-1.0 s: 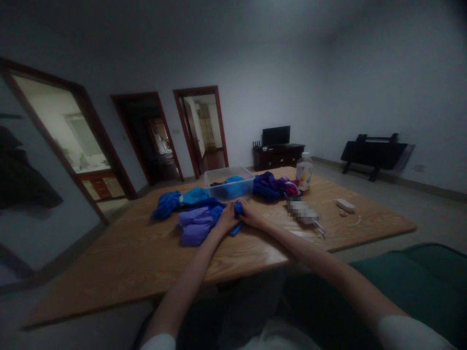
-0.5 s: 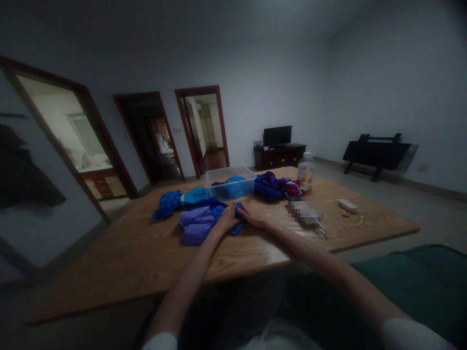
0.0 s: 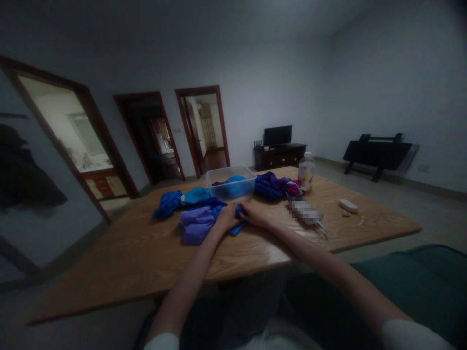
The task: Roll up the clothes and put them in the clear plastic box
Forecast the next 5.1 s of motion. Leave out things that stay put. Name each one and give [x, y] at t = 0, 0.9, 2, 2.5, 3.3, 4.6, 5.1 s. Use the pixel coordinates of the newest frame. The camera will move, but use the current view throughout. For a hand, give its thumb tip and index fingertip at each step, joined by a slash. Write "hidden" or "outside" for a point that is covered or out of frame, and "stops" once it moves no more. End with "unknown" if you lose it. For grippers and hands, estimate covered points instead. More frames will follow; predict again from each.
left hand: [242, 217]/[242, 204] [234, 216]/[239, 205] [237, 214]/[239, 205] [240, 209]/[239, 205] [237, 202]/[236, 202] [236, 203]/[235, 202] [238, 206]/[237, 202]
right hand: [239, 214]/[236, 209] [238, 212]/[236, 211] [240, 212]/[239, 206] [239, 212]/[237, 205] [240, 214]/[238, 203] [246, 200]/[240, 196] [240, 206]/[238, 197]

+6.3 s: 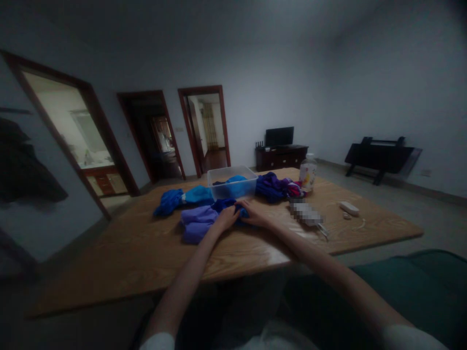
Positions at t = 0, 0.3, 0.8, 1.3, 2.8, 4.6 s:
royal blue garment: [236, 209] [236, 209] [236, 209] [236, 209] [244, 214] [244, 215]
right hand: [241, 218]/[235, 205] [241, 218]/[236, 204] [241, 218]/[236, 204] [241, 218]/[236, 205] [329, 210]/[330, 202] [318, 210]/[311, 203]

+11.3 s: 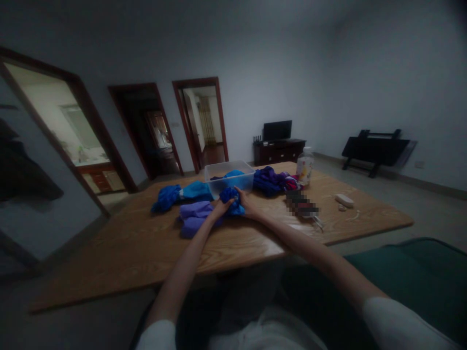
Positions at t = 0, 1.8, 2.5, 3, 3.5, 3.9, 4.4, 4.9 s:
royal blue garment: [231, 199] [226, 182] stops
lavender garment: [195, 219] [195, 219] [202, 219] [205, 219] [225, 213] stops
right hand: [232, 210]/[236, 187] [241, 195]/[236, 198] [229, 214]/[228, 213] [223, 224]/[222, 219] [243, 190]/[243, 195] [231, 207]/[230, 192] [233, 204]/[229, 195] [234, 204]/[231, 200]

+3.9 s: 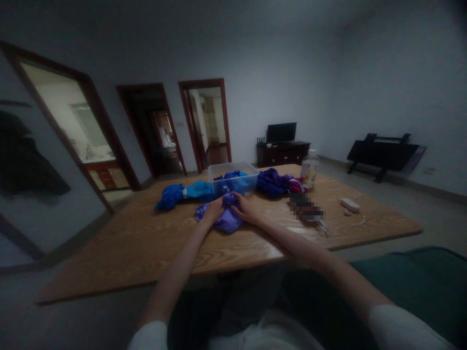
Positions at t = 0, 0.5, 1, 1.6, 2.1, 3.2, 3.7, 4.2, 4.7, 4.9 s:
lavender garment: [226, 215] [227, 214] [228, 214] [228, 215] [229, 215] [236, 225] stops
left hand: [225, 203]/[228, 199] [229, 203]/[228, 199] [230, 204]/[229, 197] [228, 202]/[228, 197] [229, 207]/[231, 202] [241, 213]/[238, 213] [241, 213]/[239, 213] [239, 208]/[236, 208] stops
right hand: [233, 207]/[233, 193] [235, 205]/[232, 195] [237, 205]/[234, 200] [237, 201]/[234, 196] [241, 194]/[237, 182] [238, 199]/[231, 189] unknown

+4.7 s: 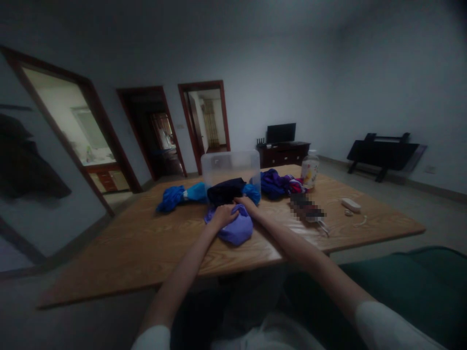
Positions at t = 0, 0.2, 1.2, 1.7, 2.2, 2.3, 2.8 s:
dark purple garment: [277, 184] [277, 184] [272, 180] [273, 172] [265, 215] [266, 213] [269, 213]
left hand: [238, 211]/[237, 211] [238, 212]/[236, 211] [239, 212]/[239, 211] [239, 212]/[238, 210] [239, 212]/[238, 211] [238, 212]/[238, 210] [227, 204]/[228, 208]
right hand: [236, 203]/[235, 204] [236, 203]/[235, 205] [280, 196]/[284, 188] [276, 161]/[278, 157] [265, 196]/[265, 189] [266, 198]/[272, 184] [273, 214]/[264, 206]

